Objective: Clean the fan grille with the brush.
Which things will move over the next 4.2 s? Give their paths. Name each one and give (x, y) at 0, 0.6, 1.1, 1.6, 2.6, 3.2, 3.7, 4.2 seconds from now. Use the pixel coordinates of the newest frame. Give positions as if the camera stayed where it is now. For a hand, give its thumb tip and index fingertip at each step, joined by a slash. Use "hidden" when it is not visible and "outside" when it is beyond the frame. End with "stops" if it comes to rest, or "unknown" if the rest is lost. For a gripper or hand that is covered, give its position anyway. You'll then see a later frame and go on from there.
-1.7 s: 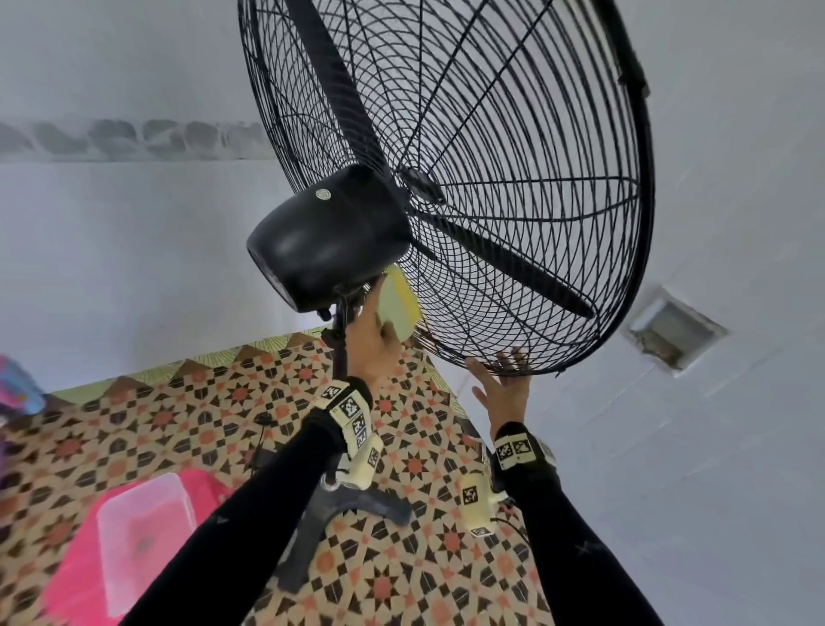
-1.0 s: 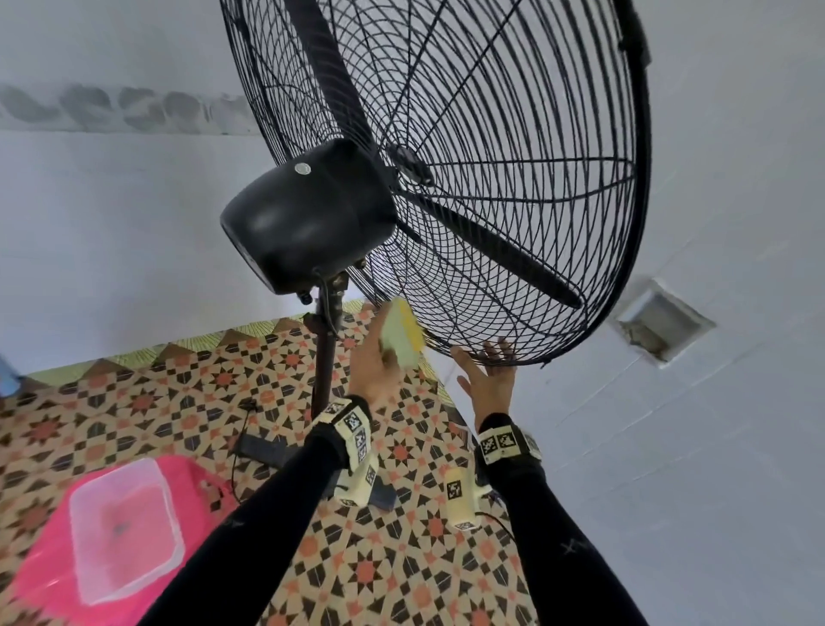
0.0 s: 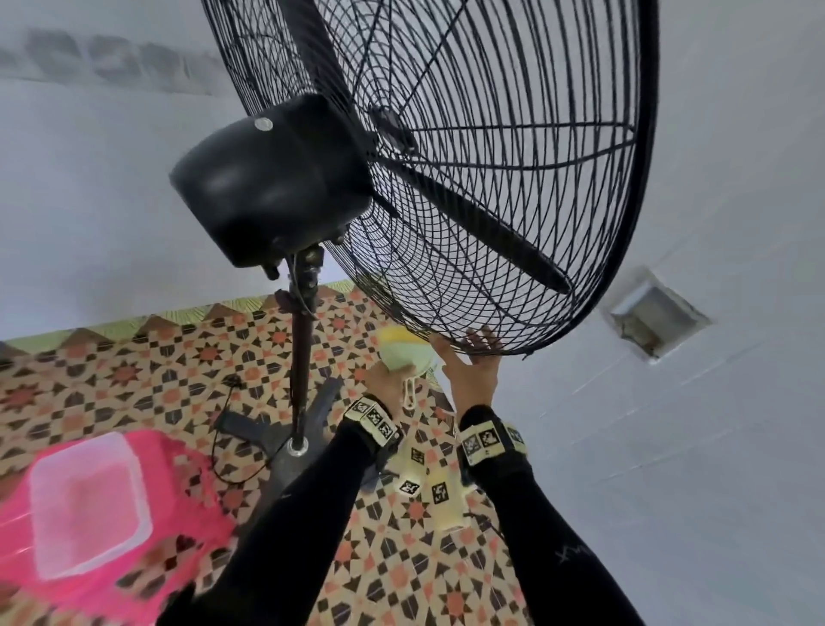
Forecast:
pale green brush with yellow bristles: (406, 351) (398, 364) (401, 347) (352, 276) (368, 275) (363, 260) (376, 261) (355, 266)
left hand: (419, 372)/(410, 367) (406, 380)/(398, 375) (393, 361)/(386, 342) (346, 296)/(319, 257) (340, 294)/(347, 273) (348, 266)/(348, 267) (364, 272)/(366, 256) (337, 275)/(342, 259)
right hand: (434, 335)/(478, 331) (433, 335)/(477, 334) (433, 335)/(477, 331) (429, 334)/(477, 333) (499, 300)/(555, 313) (524, 252)/(591, 272) (518, 254)/(586, 279) (508, 266)/(595, 286)

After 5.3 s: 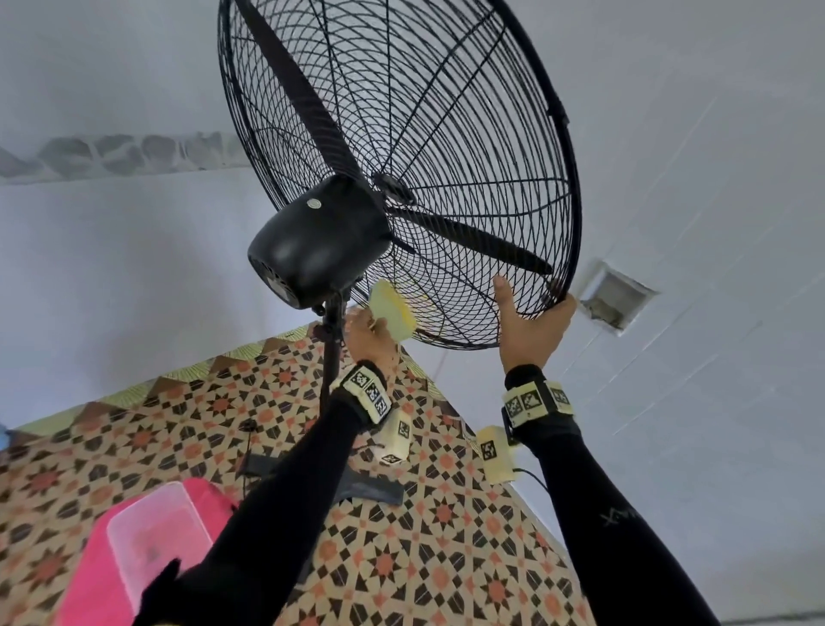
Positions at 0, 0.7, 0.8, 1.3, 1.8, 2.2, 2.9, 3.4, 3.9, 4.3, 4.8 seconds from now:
pale green brush with yellow bristles: (391, 311) (381, 297) (387, 294) (395, 297) (388, 323) (397, 319) (413, 323) (421, 342) (396, 344) (402, 354) (436, 369)
left hand: (383, 321)/(375, 311) (371, 305)/(363, 293) (378, 309)/(370, 297) (381, 314)/(376, 303) (381, 340)/(371, 328) (384, 339)/(376, 324) (397, 349)/(391, 333) (406, 369)/(401, 345) (394, 366)/(384, 347) (400, 378)/(395, 370) (429, 398)/(414, 373)
right hand: (502, 279)/(551, 285) (498, 282)/(549, 290) (500, 281)/(553, 286) (500, 286)/(554, 285) (498, 286)/(552, 287) (499, 288)/(553, 292) (497, 292)/(558, 300) (484, 294)/(541, 303) (481, 301)/(539, 305) (482, 305)/(541, 304) (508, 324)/(542, 305)

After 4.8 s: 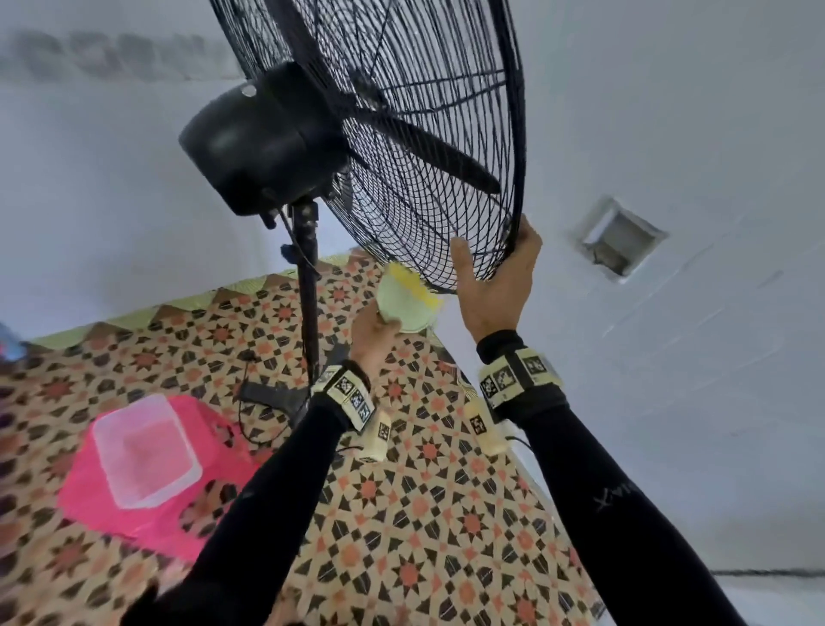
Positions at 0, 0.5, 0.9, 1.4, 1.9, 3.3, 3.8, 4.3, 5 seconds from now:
pale green brush with yellow bristles: (407, 298) (400, 299) (397, 306) (424, 313) (428, 315) (359, 207) (363, 206) (387, 249) (395, 258)
left hand: (396, 328)/(385, 301) (399, 328)/(386, 305) (409, 331)/(401, 317) (430, 344)/(427, 329) (434, 346)/(427, 330) (346, 220)/(331, 210) (357, 217)/(358, 215) (379, 260)/(374, 262) (391, 281)/(386, 280)
right hand: (463, 236)/(513, 223) (495, 236)/(517, 217) (473, 240)/(500, 230) (476, 238)/(503, 225) (475, 238)/(501, 227) (476, 139)/(527, 115) (473, 135)/(525, 124) (471, 140)/(523, 134) (467, 155)/(520, 145)

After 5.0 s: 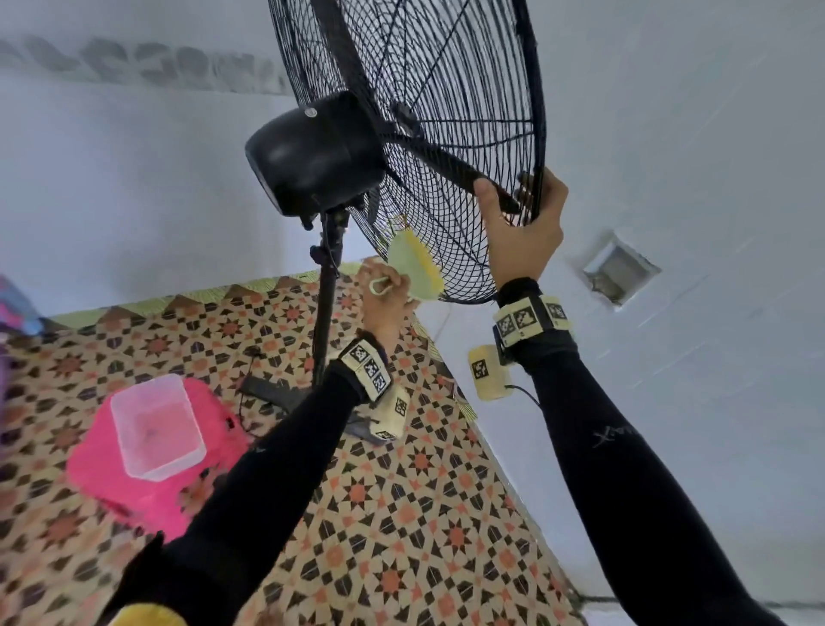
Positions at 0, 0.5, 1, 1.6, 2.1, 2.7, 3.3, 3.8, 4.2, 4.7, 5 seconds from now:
pale green brush with yellow bristles: (414, 265) (427, 298) (437, 310) (462, 322) (441, 321) (427, 309) (427, 300) (407, 262) (381, 216) (391, 204) (380, 206)
left hand: (408, 284)/(403, 284) (416, 308)/(416, 309) (427, 323)/(429, 321) (469, 350)/(463, 331) (449, 347)/(428, 321) (433, 333)/(416, 310) (417, 312)/(402, 277) (387, 267)/(371, 240) (356, 223)/(351, 210) (381, 209)/(379, 186) (370, 206)/(371, 186)
right hand: (487, 181)/(531, 177) (487, 180)/(531, 173) (484, 179)/(528, 170) (484, 182)/(530, 172) (486, 186)/(530, 176) (488, 179)/(530, 167) (489, 181)/(531, 171) (490, 182)/(532, 170) (491, 151)/(537, 146) stops

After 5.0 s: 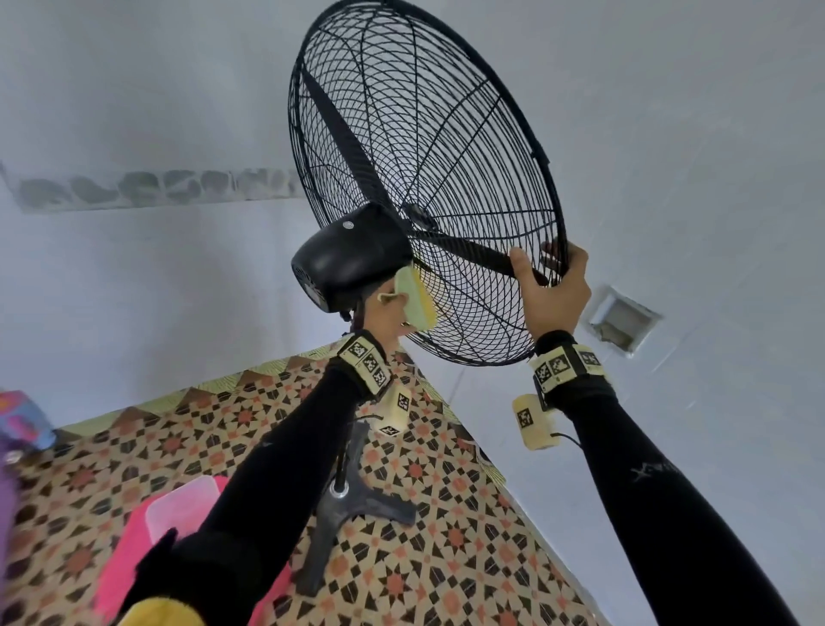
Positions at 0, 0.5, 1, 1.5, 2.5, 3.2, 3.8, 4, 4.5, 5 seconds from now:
pale green brush with yellow bristles: (414, 297) (414, 295) (423, 305) (424, 301) (437, 305) (446, 320) (440, 330) (448, 321) (461, 322) (457, 338)
left hand: (406, 298)/(403, 280) (398, 305)/(397, 291) (412, 311)/(409, 297) (407, 314)/(405, 301) (421, 321)/(415, 304) (431, 329)/(424, 313) (430, 338)/(422, 324) (435, 338)/(426, 320) (445, 338)/(437, 320) (447, 347)/(435, 330)

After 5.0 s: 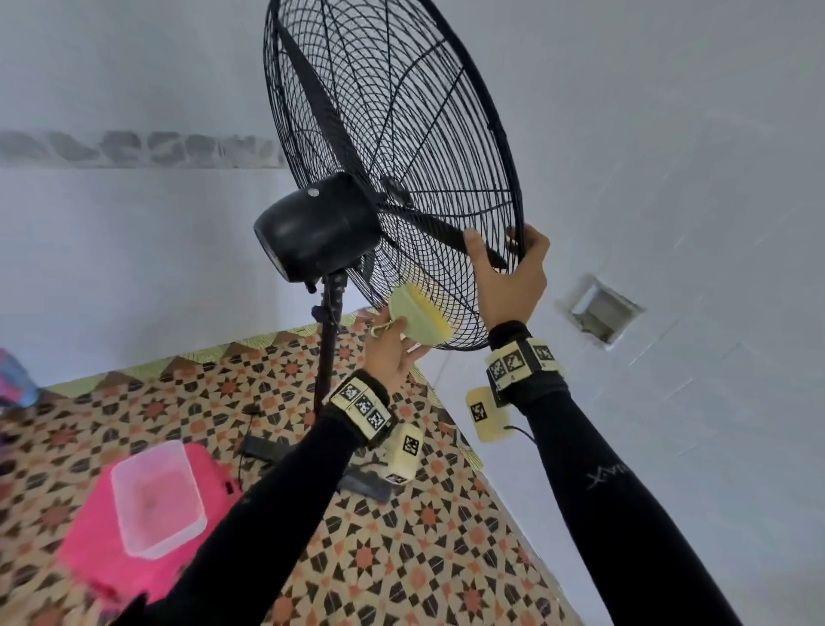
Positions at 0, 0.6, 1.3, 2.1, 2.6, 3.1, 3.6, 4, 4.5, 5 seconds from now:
pale green brush with yellow bristles: (419, 315) (427, 344) (442, 315) (433, 340) (430, 362) (449, 345) (447, 359) (457, 363) (444, 384) (462, 350)
left hand: (406, 323)/(398, 305) (420, 350)/(407, 329) (423, 332)/(416, 312) (417, 359)/(404, 341) (427, 384)/(412, 366) (441, 373)/(428, 354) (451, 394)/(429, 372) (467, 399)/(448, 383) (453, 409)/(439, 386) (468, 385)/(448, 347)
right hand: (478, 231)/(515, 228) (498, 280)/(505, 284) (500, 272)/(506, 278) (479, 278)/(498, 287) (475, 282)/(497, 290) (488, 279)/(505, 286) (502, 276)/(500, 287) (510, 274)/(501, 288) (508, 283)/(500, 294) (507, 274)/(502, 287)

